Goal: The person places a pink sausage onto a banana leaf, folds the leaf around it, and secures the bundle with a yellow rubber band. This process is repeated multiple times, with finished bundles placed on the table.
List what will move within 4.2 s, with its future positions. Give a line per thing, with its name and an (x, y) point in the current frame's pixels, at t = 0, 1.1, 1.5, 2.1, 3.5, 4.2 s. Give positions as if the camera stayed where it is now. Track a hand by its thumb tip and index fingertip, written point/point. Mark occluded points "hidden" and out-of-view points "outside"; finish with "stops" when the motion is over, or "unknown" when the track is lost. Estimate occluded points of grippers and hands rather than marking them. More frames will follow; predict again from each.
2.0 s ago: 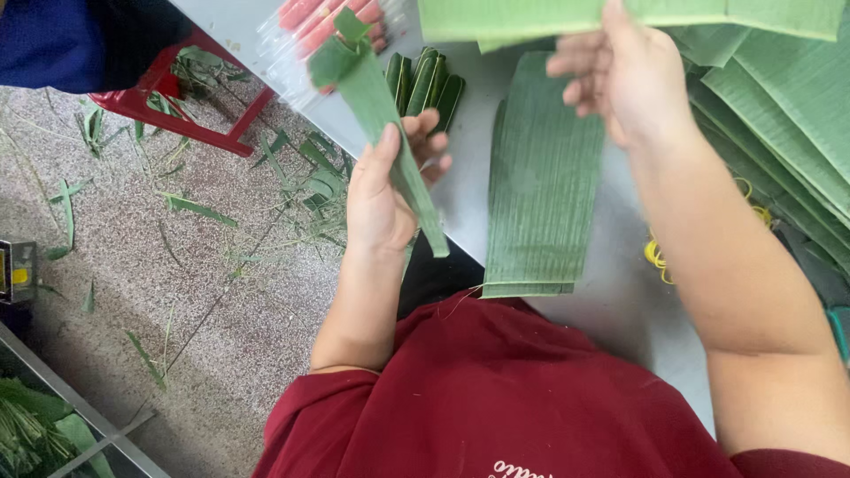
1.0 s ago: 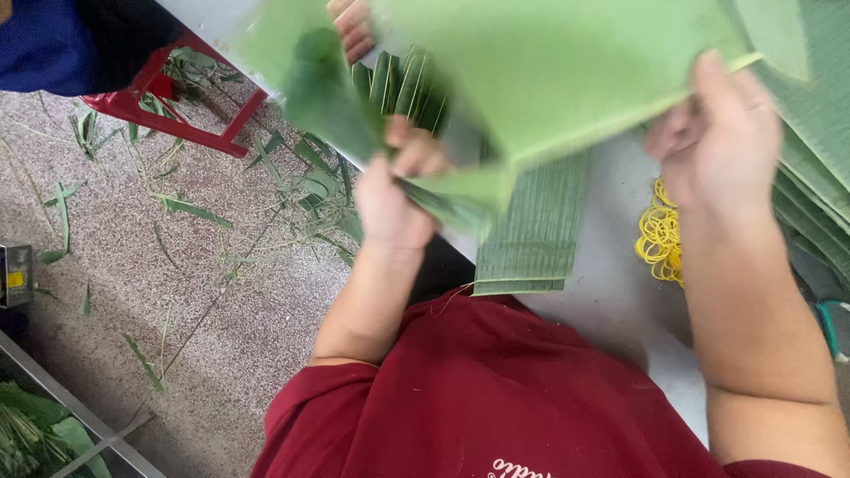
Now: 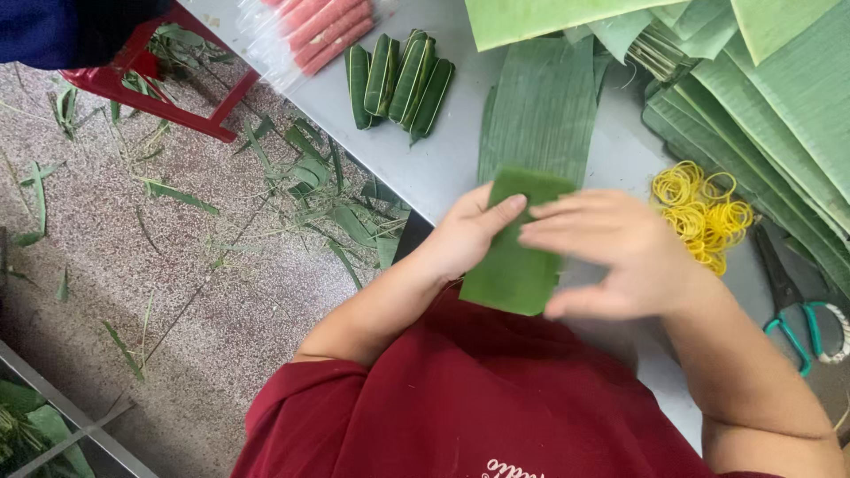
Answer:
light green banana leaf piece: (518, 242) (534, 173) (539, 175) (539, 175) (533, 187) (539, 190)
pink sausage: hidden hidden (510, 196) (530, 211) (504, 209) hidden
dark green banana leaf wrapper: (542, 126) (542, 126) (542, 126) (542, 126) (555, 148) (555, 153)
left hand: (520, 197)/(542, 191) (337, 24)/(321, 20) (499, 194)/(514, 173) (505, 211)/(497, 212) (511, 276)/(507, 270) (521, 243)/(525, 218)
right hand: (534, 281)/(532, 225) (507, 245)/(500, 211) (541, 224)/(533, 205) (554, 215)/(563, 209) (545, 227)/(539, 199) (542, 243)/(544, 215)

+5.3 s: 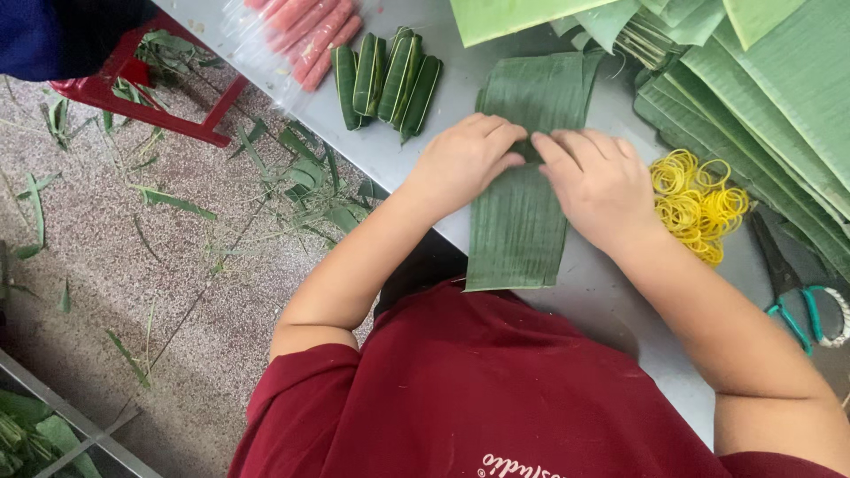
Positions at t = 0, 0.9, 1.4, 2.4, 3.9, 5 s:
dark green banana leaf wrapper: (529, 146) (511, 194) (532, 216) (543, 259) (571, 257) (548, 211)
left hand: (520, 163)/(522, 132) (542, 206)/(545, 183) (547, 234)/(550, 145) (539, 233)/(579, 247) (562, 304)/(569, 204) (537, 249)/(570, 173)
right hand: (547, 170)/(541, 133) (553, 196)/(547, 158) (529, 265)/(542, 198) (531, 248)/(542, 221) (694, 196)/(702, 199) (545, 268)/(547, 252)

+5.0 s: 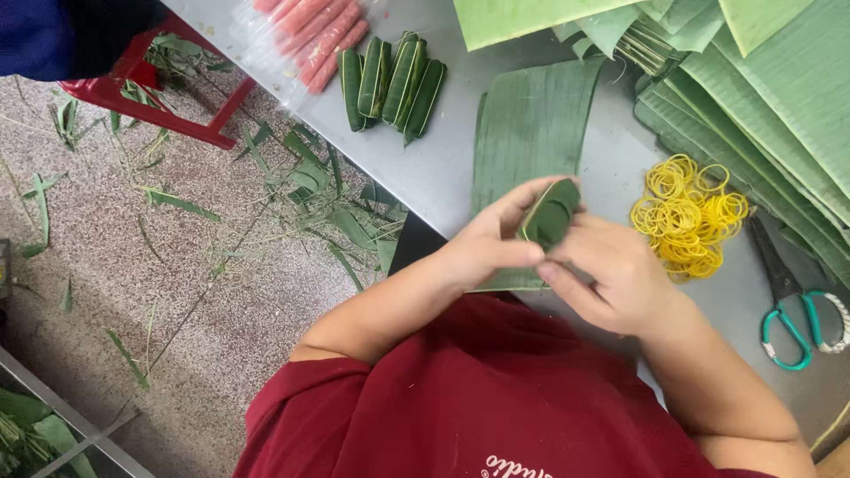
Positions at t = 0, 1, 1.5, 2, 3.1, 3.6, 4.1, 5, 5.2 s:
large light green banana leaf sheet: (531, 16) (531, 16) (531, 16) (529, 17) (587, 118) (618, 67) (565, 20) (516, 34) (516, 34)
dark green banana leaf wrapper: (549, 216) (554, 232) (429, 142) (381, 65) stops
yellow rubber band: (534, 215) (578, 257) (438, 139) (383, 78) hidden hidden hidden hidden hidden
light green banana leaf piece: hidden hidden hidden hidden (413, 95) (214, 118) (444, 97) (598, 179) (531, 240)
left hand: (538, 254)/(571, 178) (553, 290)/(559, 173) (439, 202)/(424, 102) (375, 133)/(361, 68) (391, 112)/(442, 90) (249, 131)/(273, 123) (444, 153)/(451, 131) (530, 240)/(552, 216) (502, 186)/(535, 181)
right hand: (545, 272)/(548, 257) (571, 248)/(555, 206) (561, 132)/(561, 119) (586, 54)/(592, 19) (595, 200)/(567, 189) (584, 167)/(575, 146) (544, 100)/(554, 64) (601, 164)/(587, 115) (531, 257)/(516, 207)

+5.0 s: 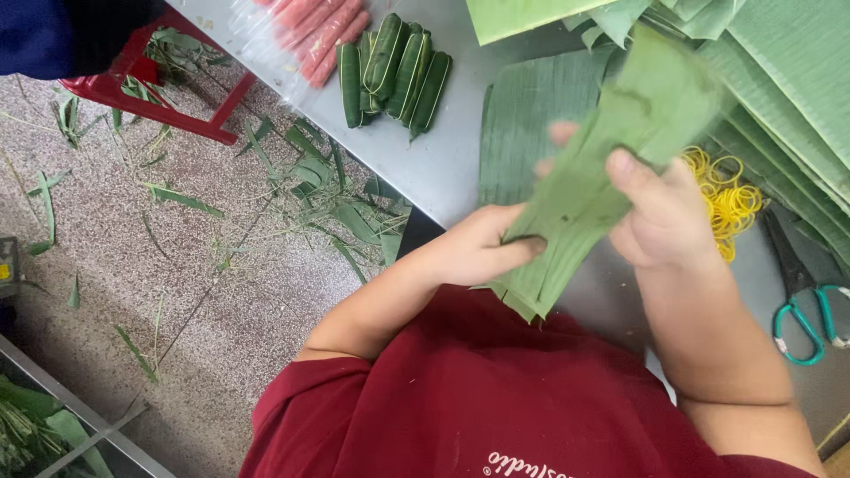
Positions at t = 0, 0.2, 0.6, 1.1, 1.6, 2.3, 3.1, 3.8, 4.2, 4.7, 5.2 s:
light green banana leaf piece: (604, 173) (535, 235) (521, 267) (560, 158) (527, 172) (530, 182) (530, 182) (530, 182) (529, 177) (530, 167) (527, 159)
left hand: (533, 235)/(556, 212) (505, 181)/(538, 176) (539, 235)/(548, 222) (396, 81)/(388, 59) outside/(324, 3) (496, 208)/(485, 210) (506, 211)/(493, 173) (488, 223)/(503, 203) (502, 247)/(521, 206) (515, 217)/(519, 195) (514, 210)/(517, 184)
right hand: (607, 157)/(593, 107) (535, 252)/(520, 202) (531, 225)/(557, 208) (562, 214)/(544, 190) (506, 247)/(500, 210) (571, 218)/(568, 236) (557, 219)/(571, 194) (553, 216)/(561, 204) (547, 252)/(541, 202) (543, 221)/(539, 192) (538, 210)/(535, 184)

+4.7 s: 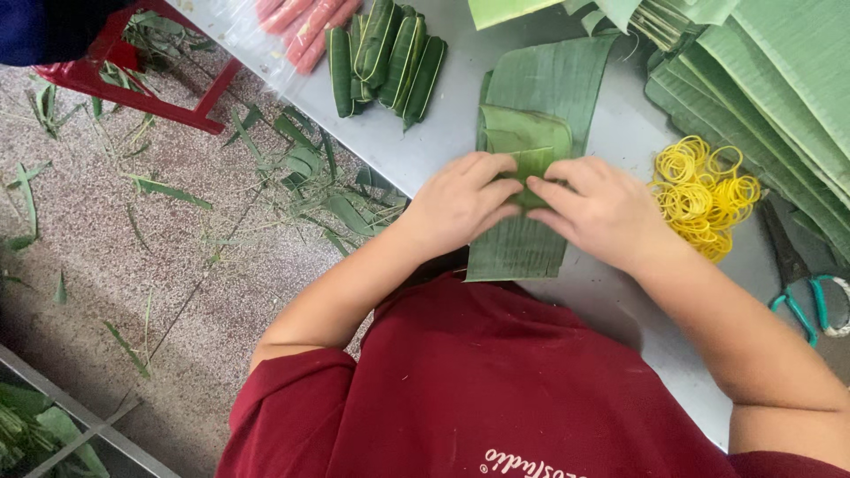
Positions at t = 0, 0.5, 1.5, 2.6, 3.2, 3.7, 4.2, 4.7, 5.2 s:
dark green banana leaf wrapper: (541, 100) (541, 100) (532, 127) (546, 188) (536, 187) (530, 153) (541, 112) (543, 109) (539, 211)
left hand: (509, 209)/(513, 186) (508, 202)/(510, 175) (501, 256)/(507, 240) (528, 196)/(523, 183) (516, 201)/(519, 177) (519, 171)/(514, 148) (525, 128)/(531, 91) (538, 137)/(538, 71) (536, 226)/(553, 191)
right hand: (538, 212)/(533, 182) (533, 201)/(529, 174) (553, 221)/(533, 193) (539, 220)/(554, 194) (538, 204)/(544, 172) (536, 168)/(540, 141) (552, 135)/(553, 98) (554, 152)/(567, 80) (551, 262)/(554, 199)

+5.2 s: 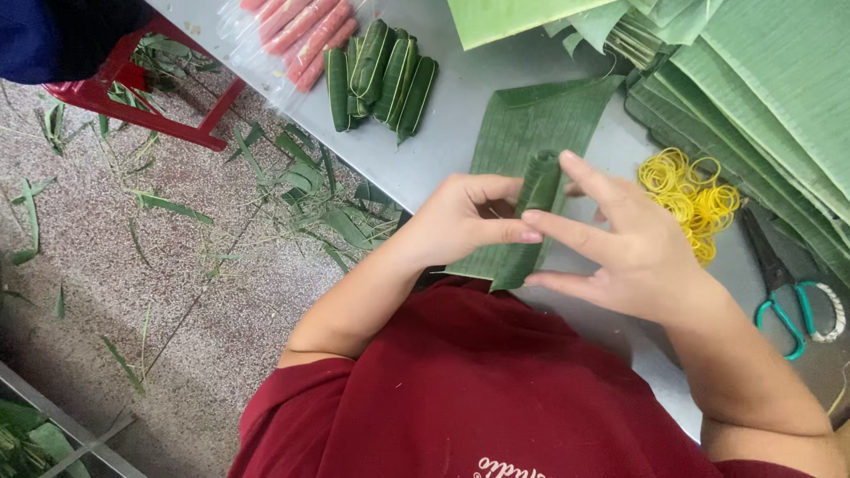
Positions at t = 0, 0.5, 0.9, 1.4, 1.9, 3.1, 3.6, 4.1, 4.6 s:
dark green banana leaf wrapper: (527, 219) (541, 235) (535, 261) (524, 280) (547, 267) (538, 242) (479, 206) (505, 188) (444, 149)
yellow rubber band: hidden hidden hidden hidden hidden (597, 219) (534, 213) (508, 197) (493, 219)
left hand: (527, 235)/(543, 201) (523, 291)/(528, 182) (525, 262)/(545, 216) (511, 269)/(566, 247) (525, 304)/(555, 217) (526, 297)/(548, 183) (454, 252)/(506, 164) (514, 243)/(493, 133) (471, 196)/(464, 128)
right hand: (542, 270)/(542, 208) (542, 282)/(546, 210) (519, 275)/(521, 233) (512, 274)/(519, 250) (571, 228)/(548, 222) (610, 209)/(620, 203) (556, 211)/(558, 206) (541, 271)/(538, 265) (546, 302)/(527, 287)

